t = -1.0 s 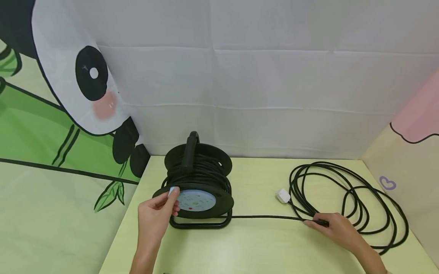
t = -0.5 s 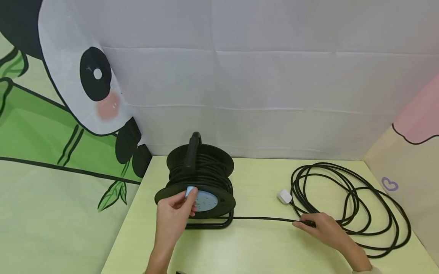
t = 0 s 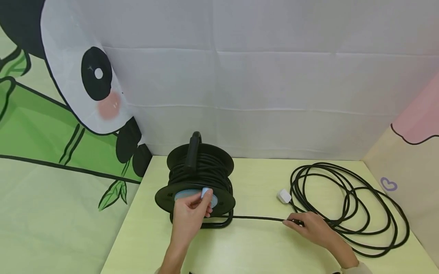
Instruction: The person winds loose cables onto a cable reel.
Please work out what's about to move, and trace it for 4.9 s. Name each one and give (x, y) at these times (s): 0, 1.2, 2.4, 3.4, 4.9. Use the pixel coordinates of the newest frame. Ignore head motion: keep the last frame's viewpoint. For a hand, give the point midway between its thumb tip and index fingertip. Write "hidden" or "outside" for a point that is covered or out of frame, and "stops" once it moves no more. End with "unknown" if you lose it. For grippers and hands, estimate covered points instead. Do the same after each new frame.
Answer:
left hand: (207, 196) (228, 209) (192, 219) (160, 205) (175, 192)
right hand: (279, 224) (282, 214) (313, 206) (324, 214) (285, 218)

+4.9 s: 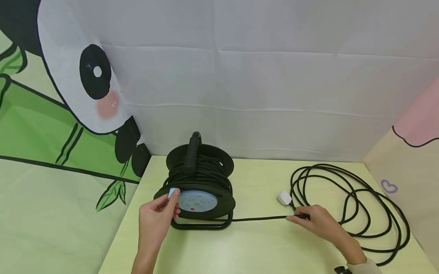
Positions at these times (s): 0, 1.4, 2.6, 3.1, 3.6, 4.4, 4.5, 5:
black cable with white plug: (341, 210) (341, 208) (341, 198) (342, 201) (341, 198) (342, 203) stops
left hand: (174, 194) (209, 195) (232, 205) (219, 217) (194, 220) (165, 210) (163, 208) (160, 200)
right hand: (285, 220) (258, 212) (263, 194) (281, 194) (301, 196) (325, 204) (324, 206) (312, 210)

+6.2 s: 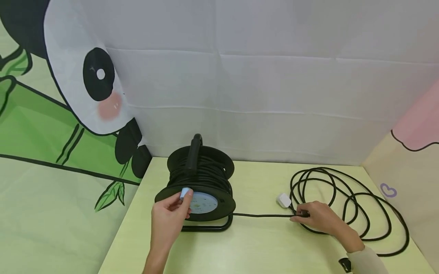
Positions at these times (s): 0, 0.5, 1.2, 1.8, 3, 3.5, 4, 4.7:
left hand: (186, 193) (205, 196) (223, 205) (228, 215) (173, 219) (160, 207) (161, 198) (183, 195)
right hand: (289, 218) (277, 215) (265, 210) (268, 208) (317, 205) (325, 210) (327, 213) (313, 219)

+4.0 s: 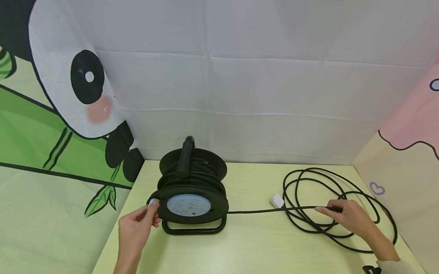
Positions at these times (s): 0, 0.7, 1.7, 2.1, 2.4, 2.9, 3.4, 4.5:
left hand: (154, 202) (175, 197) (207, 203) (219, 211) (224, 217) (215, 223) (202, 228) (157, 219)
right hand: (318, 213) (306, 218) (283, 220) (274, 219) (273, 220) (262, 221) (285, 217) (329, 213)

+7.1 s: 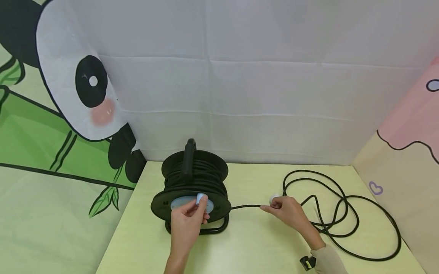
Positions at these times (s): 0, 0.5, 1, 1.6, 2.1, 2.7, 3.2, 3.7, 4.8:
black cable with white plug: (332, 213) (332, 212) (330, 208) (329, 206) (328, 206) (326, 202) (319, 201) (316, 201) (314, 199)
left hand: (202, 200) (219, 206) (224, 217) (213, 223) (183, 225) (164, 219) (156, 209) (159, 202) (194, 197)
right hand: (261, 209) (260, 209) (274, 206) (287, 203) (302, 199) (307, 200) (308, 201) (312, 201) (287, 200)

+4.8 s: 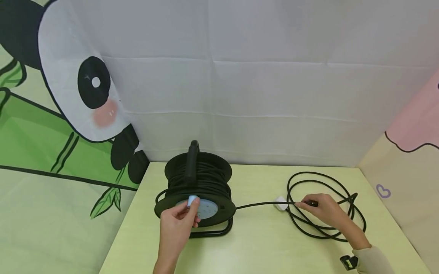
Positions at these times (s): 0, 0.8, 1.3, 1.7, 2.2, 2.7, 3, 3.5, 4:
left hand: (194, 201) (214, 206) (218, 207) (222, 209) (222, 208) (222, 208) (225, 208) (234, 213) (233, 215)
right hand: (291, 206) (282, 205) (279, 211) (271, 221) (271, 234) (274, 233) (274, 231) (271, 223) (266, 215)

